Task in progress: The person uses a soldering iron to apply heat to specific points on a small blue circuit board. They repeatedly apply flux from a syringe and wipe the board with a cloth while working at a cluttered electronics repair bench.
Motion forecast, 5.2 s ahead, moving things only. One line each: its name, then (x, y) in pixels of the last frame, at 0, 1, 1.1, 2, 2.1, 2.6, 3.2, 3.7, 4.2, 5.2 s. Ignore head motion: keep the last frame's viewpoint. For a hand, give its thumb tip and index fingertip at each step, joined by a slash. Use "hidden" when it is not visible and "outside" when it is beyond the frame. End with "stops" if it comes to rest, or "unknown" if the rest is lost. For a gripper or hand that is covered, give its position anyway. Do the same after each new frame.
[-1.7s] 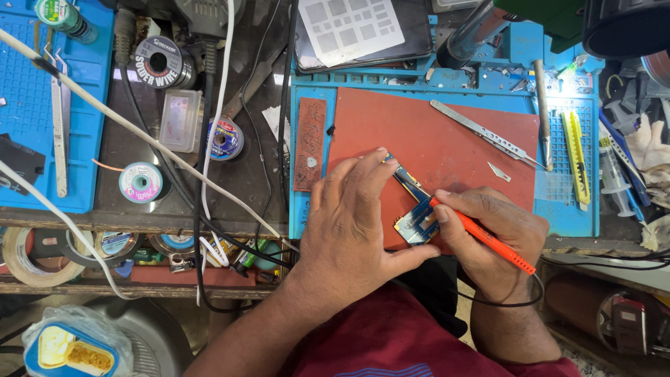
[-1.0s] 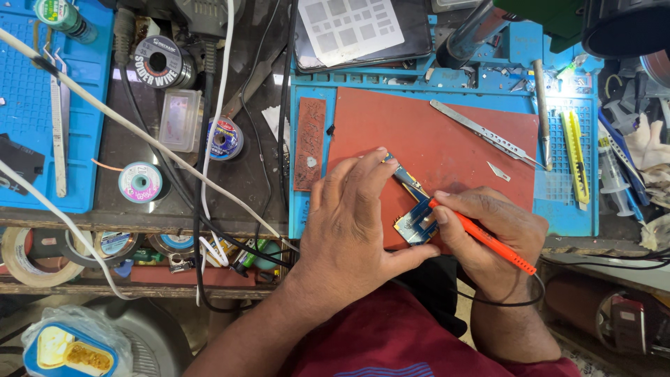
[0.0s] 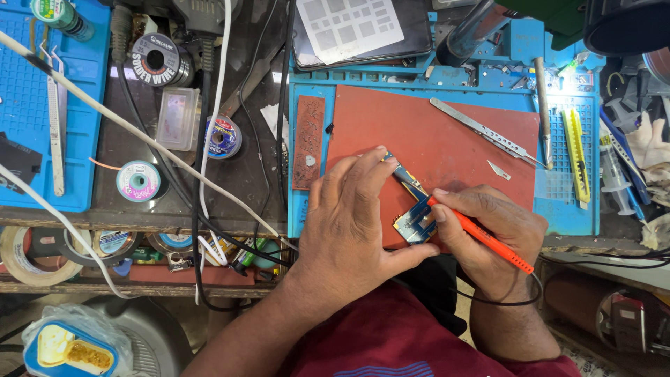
orange-handled soldering iron: (471, 227) (473, 225) (474, 225) (478, 221) (480, 221) (478, 225) (480, 225) (491, 228) (509, 210) (457, 250)
blue L-shaped circuit board: (415, 205) (416, 205) (416, 205) (417, 204) (417, 204) (417, 204) (418, 205) (422, 204) (423, 200) (430, 164)
left hand: (430, 255)/(389, 161) (431, 255)/(390, 160) (430, 254)/(389, 159) (431, 254)/(389, 160) (430, 254)/(388, 160) (429, 254)/(390, 159) (429, 255)/(390, 161) (438, 260)/(390, 155) (385, 175)/(390, 112) (385, 208)/(369, 154)
right hand: (436, 208)/(442, 187) (439, 203)/(444, 185) (439, 202)/(445, 185) (445, 200)/(451, 184) (449, 199)/(456, 183) (445, 202)/(450, 187) (447, 201)/(454, 187) (461, 199)/(465, 189) (494, 188)/(489, 181) (425, 226)/(432, 210)

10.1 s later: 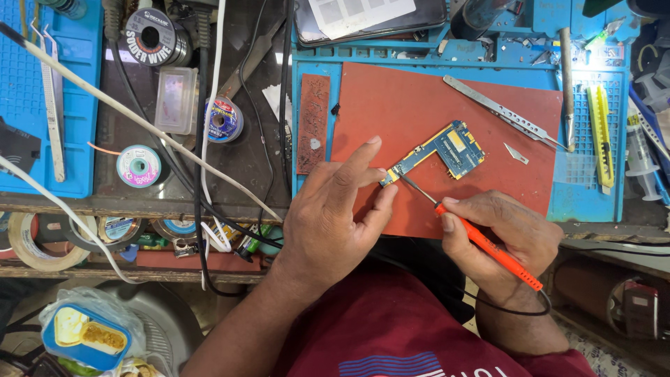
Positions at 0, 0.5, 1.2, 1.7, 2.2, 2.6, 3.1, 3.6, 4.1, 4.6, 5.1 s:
orange-handled soldering iron: (476, 236) (473, 231) (482, 230) (478, 229) (478, 229) (479, 229) (479, 229) (513, 232) (549, 222) (547, 228) (518, 219)
blue L-shaped circuit board: (441, 148) (441, 147) (441, 147) (441, 147) (441, 148) (441, 147) (441, 147) (441, 148) (439, 149) (445, 170) (451, 203)
left hand: (393, 192)/(374, 138) (394, 192)/(373, 138) (395, 190)/(373, 136) (393, 190)/(374, 138) (396, 190)/(374, 138) (393, 190)/(374, 138) (393, 191)/(374, 139) (392, 190)/(373, 138) (385, 189)/(366, 140) (382, 183)/(372, 134) (401, 175)/(419, 113)
right hand: (442, 211)/(451, 197) (440, 207)/(448, 190) (445, 206)/(455, 194) (442, 207)/(453, 190) (442, 206)/(451, 190) (442, 207)/(453, 190) (443, 206)/(452, 189) (494, 206)/(493, 200) (546, 198)/(529, 191) (539, 204)/(526, 195) (479, 205)/(486, 186)

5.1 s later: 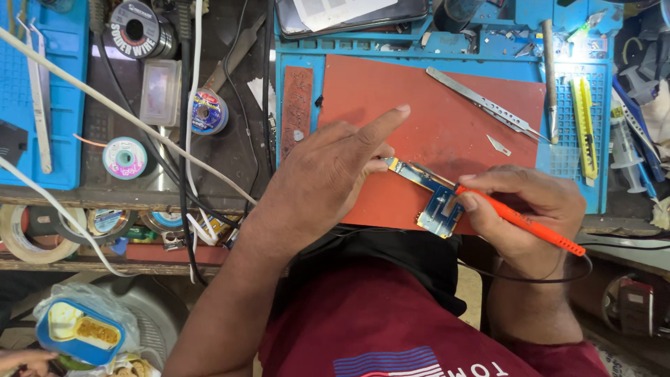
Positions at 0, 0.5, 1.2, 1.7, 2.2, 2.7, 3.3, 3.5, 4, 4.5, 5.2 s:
left hand: (386, 167)/(401, 105) (387, 166)/(399, 113) (391, 167)/(401, 119) stops

